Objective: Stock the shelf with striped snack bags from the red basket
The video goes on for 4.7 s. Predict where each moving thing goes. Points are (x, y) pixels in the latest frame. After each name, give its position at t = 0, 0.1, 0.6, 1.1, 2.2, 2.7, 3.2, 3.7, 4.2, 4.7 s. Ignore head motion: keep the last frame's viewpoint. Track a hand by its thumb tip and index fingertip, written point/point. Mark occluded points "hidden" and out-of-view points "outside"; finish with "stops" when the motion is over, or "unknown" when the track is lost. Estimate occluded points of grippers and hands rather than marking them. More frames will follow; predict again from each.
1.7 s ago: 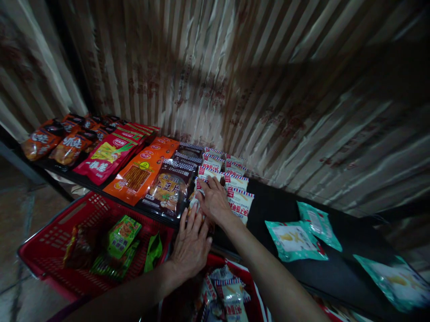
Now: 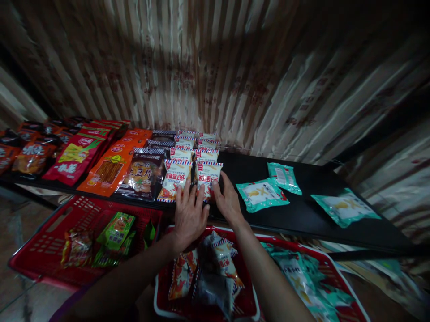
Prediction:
left hand: (207, 206)/(203, 186) (207, 206)/(204, 187) (208, 200)/(203, 180) (209, 199)/(205, 178) (211, 191)/(201, 170) (214, 191)/(202, 169) (213, 190)/(202, 170) (208, 190)/(202, 171) stops
right hand: (215, 181)/(220, 172) (214, 180)/(218, 171) (214, 172)/(224, 166) (213, 171)/(222, 165) (213, 170)/(218, 168) (214, 169)/(218, 167) (213, 170)/(214, 168) (215, 169)/(221, 166) (216, 174)/(221, 170) (225, 180)/(229, 174)

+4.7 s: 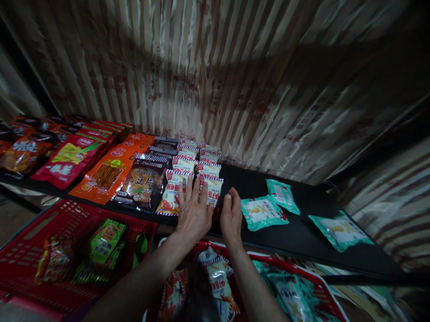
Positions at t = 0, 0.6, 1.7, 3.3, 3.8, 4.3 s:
left hand: (211, 204)/(206, 184) (198, 259)/(208, 242) (232, 304)/(236, 290) outside unknown
right hand: (229, 196)/(231, 189) (213, 244)/(214, 228) (287, 256)/(275, 243) (247, 314)/(237, 309) unknown

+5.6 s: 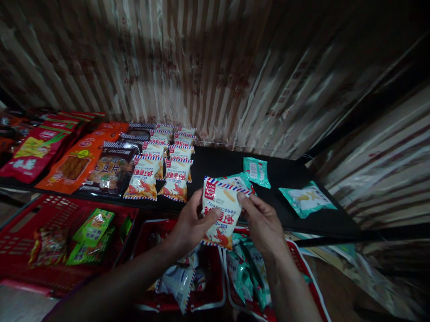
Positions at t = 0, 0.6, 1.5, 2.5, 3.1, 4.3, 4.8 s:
striped shrimp snack bag: (222, 212) (228, 211) (208, 181) (211, 183) (217, 179) (230, 189) (231, 200)
left hand: (222, 209)/(217, 195) (224, 213)/(222, 201) (208, 190)/(204, 175) (207, 187)/(207, 179) (209, 194)/(207, 182) (221, 205)/(220, 193) (224, 215)/(222, 204)
right hand: (238, 194)/(234, 196) (244, 188)/(244, 187) (223, 199)/(222, 191) (217, 202)/(218, 191) (221, 198)/(223, 190) (236, 194)/(237, 182) (250, 188)/(245, 184)

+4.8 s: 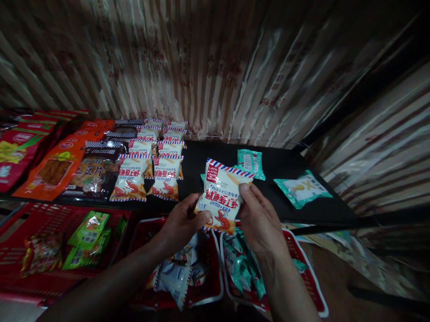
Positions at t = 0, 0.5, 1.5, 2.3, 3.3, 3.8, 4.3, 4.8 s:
striped shrimp snack bag: (223, 196) (219, 213) (205, 206) (188, 191) (203, 181) (202, 179) (220, 188) (225, 187)
left hand: (213, 214)/(213, 202) (204, 196)/(206, 199) (185, 181)/(185, 200) (163, 167)/(168, 182) (179, 178)/(184, 175) (196, 192)/(191, 173) (210, 209)/(204, 186) (209, 210)/(206, 194)
right hand: (240, 183)/(235, 179) (231, 188)/(228, 184) (225, 196)/(220, 190) (200, 213)/(203, 208) (209, 205)/(214, 200) (224, 194)/(220, 189) (226, 193)/(224, 185) (233, 189)/(233, 190)

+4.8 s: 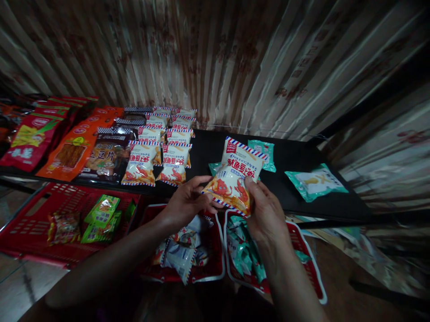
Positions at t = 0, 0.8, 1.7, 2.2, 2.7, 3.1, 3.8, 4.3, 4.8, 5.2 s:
striped shrimp snack bag: (235, 175) (227, 170) (233, 162) (211, 180) (203, 185) (216, 205) (228, 199) (211, 178) (208, 175) (211, 170)
left hand: (219, 196)/(215, 181) (215, 188)/(211, 174) (210, 183)/(206, 158) (191, 160)/(199, 168) (185, 158)/(190, 169) (204, 175)/(212, 187) (225, 198)/(227, 191) (204, 174)/(209, 170) (199, 170)/(204, 164) (207, 177)/(213, 170)
right hand: (244, 177)/(244, 179) (241, 179)/(241, 174) (231, 188)/(239, 168) (235, 215)/(213, 188) (230, 202)/(234, 184) (231, 191)/(225, 179) (242, 183)/(240, 179) (235, 189)/(228, 179) (229, 192)/(226, 183) (236, 188)/(231, 179)

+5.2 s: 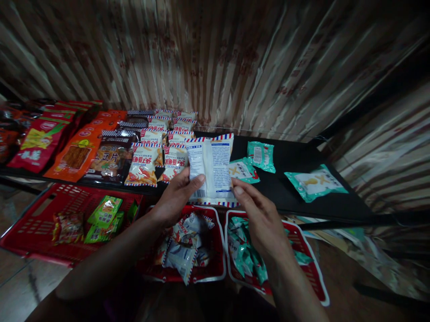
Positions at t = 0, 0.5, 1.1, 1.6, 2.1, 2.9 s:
striped shrimp snack bag: (211, 170) (230, 193) (218, 171) (238, 168) (230, 170) (222, 164)
left hand: (207, 177)/(212, 171) (224, 197)/(222, 192) (214, 182)/(212, 168) (208, 181)/(216, 175) (212, 185)/(213, 185) (209, 180)/(207, 180)
right hand: (235, 187)/(229, 179) (248, 180)/(244, 186) (222, 197)/(230, 172) (237, 186)/(236, 171) (239, 181)/(238, 170) (229, 181)/(229, 171)

